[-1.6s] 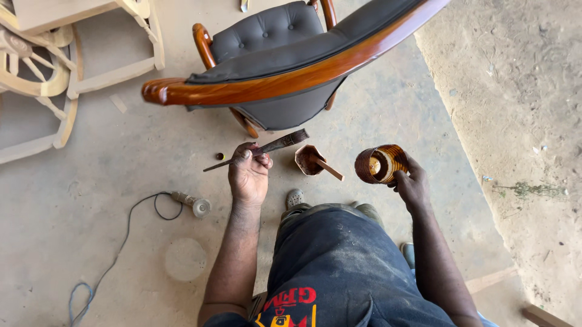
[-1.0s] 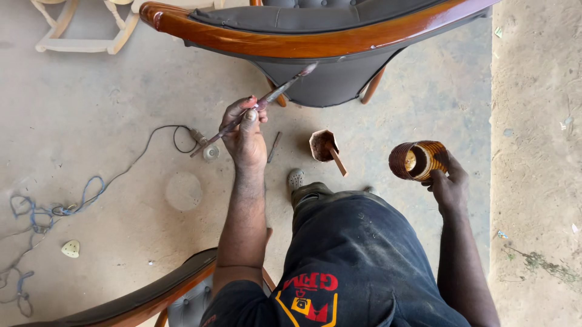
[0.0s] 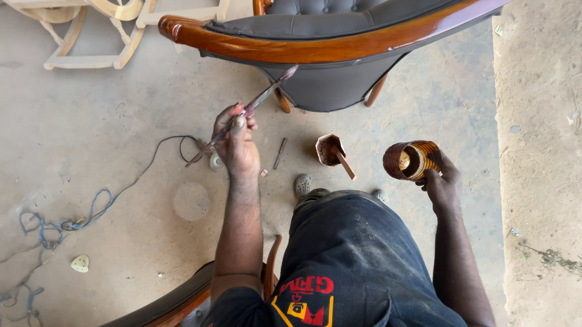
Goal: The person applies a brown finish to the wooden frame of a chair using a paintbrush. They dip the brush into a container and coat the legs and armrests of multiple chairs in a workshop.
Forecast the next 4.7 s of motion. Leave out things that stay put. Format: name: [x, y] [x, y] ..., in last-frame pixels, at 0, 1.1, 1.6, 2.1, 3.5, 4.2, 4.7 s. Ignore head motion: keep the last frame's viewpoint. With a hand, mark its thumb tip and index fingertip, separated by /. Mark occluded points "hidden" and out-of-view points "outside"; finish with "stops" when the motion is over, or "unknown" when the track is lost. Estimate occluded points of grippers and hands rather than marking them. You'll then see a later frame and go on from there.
long-handled paintbrush: [245, 113] [306, 105] [311, 103] [315, 101] [346, 123] [368, 150] [384, 164]
ribbed amber plastic cup of finish: [412, 161] [412, 160] [414, 160] [415, 160] [452, 163] [473, 128] [527, 77]
left hand: [242, 118]/[242, 109] [299, 110]/[303, 99] [307, 107]/[308, 95] [306, 107]/[308, 96] [340, 124]/[343, 116] [373, 146]/[372, 143] [387, 161]/[381, 160]
right hand: [428, 172]/[434, 149] [430, 172]/[437, 147] [432, 172]/[439, 149] [432, 174]/[441, 149] [472, 172]/[476, 149] [495, 133]/[494, 112] [551, 79]/[543, 60]

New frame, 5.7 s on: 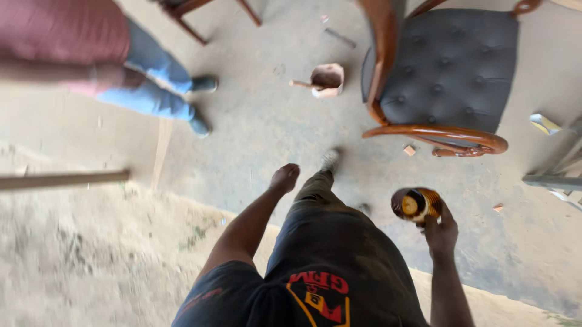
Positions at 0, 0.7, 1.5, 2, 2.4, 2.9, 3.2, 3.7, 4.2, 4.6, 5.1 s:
long-handled paintbrush: hidden [221, 229] [284, 152] [325, 98] [343, 89] [356, 94] [363, 88] [366, 88] [367, 87] [366, 109] [364, 111]
ribbed amber plastic cup of finish: [416, 204] [322, 183] [349, 163] [358, 152] [367, 149] [370, 154] [370, 154] [372, 154] [372, 154] stops
left hand: [303, 164]/[301, 163] [219, 214]/[224, 220] [288, 149]/[289, 149] [328, 91]/[330, 86] [349, 81]/[350, 73] [361, 90]/[361, 84] [366, 87]/[367, 81] [371, 86]/[370, 79] [371, 87]/[371, 80] [371, 108]/[371, 103] [369, 112]/[367, 105]
right hand: [429, 213]/[435, 196] [329, 187]/[333, 166] [351, 170]/[363, 160] [363, 156]/[371, 144] [370, 155]/[376, 144] [371, 159]/[379, 151] stops

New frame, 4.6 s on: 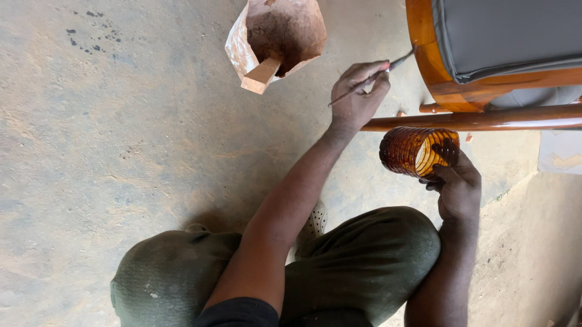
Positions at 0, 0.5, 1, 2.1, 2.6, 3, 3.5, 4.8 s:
long-handled paintbrush: [376, 75] [373, 82] [382, 80] [379, 28] [382, 36] [389, 74] [381, 83] [433, 136]
ribbed amber plastic cup of finish: [419, 151] [418, 152] [417, 152] [417, 154] [417, 156] [415, 152] [418, 152] [442, 178]
left hand: [389, 72]/[388, 59] [385, 82]/[385, 67] [388, 85]/[387, 67] [390, 29]/[386, 11] [390, 41]/[387, 26] [400, 70]/[399, 59] [393, 75]/[392, 69] [441, 141]/[446, 129]
right hand: [438, 169]/[437, 145] [436, 169]/[435, 146] [436, 169]/[434, 147] [438, 171]/[437, 147] [436, 172]/[435, 148] [435, 169]/[434, 144] [437, 169]/[436, 145] [455, 195]/[460, 175]

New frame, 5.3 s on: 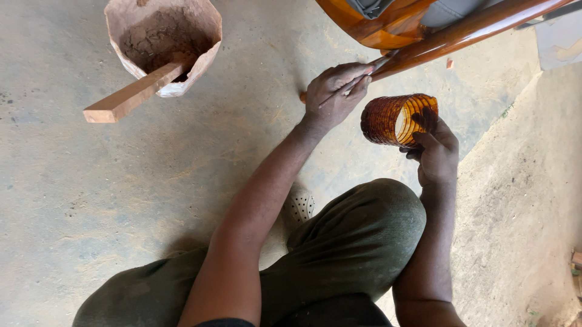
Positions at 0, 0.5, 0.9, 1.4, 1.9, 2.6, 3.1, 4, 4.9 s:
long-handled paintbrush: [359, 79] [361, 76] [320, 66] [282, 47] [292, 42] [79, 317] [88, 326] hidden hidden
ribbed amber plastic cup of finish: [399, 120] [395, 119] [385, 112] [349, 111] [325, 95] [286, 91] [280, 91] [246, 265] hidden
left hand: [372, 77]/[371, 65] [373, 76]/[370, 66] [330, 61]/[327, 51] [291, 38]/[290, 37] [294, 39]/[294, 40] [114, 285]/[87, 273] [106, 321]/[97, 293] unknown
right hand: [418, 136]/[416, 112] [415, 136]/[412, 114] [405, 125]/[401, 104] [370, 121]/[367, 94] [344, 100]/[336, 81] [289, 92]/[281, 88] [291, 98]/[270, 71] unknown

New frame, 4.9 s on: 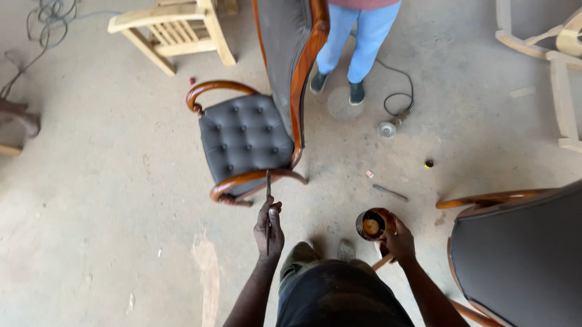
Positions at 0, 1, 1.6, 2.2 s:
long-handled paintbrush: [268, 211] [262, 162] [270, 201] [249, 240]
ribbed amber plastic cup of finish: [375, 224] [373, 177] [359, 180] [303, 202]
left hand: [273, 210]/[272, 198] [267, 160]/[263, 151] [274, 195]/[268, 190] [261, 227]/[244, 231]
right hand: [385, 225]/[388, 209] [382, 178]/[386, 164] [368, 178]/[366, 167] [312, 197]/[303, 181]

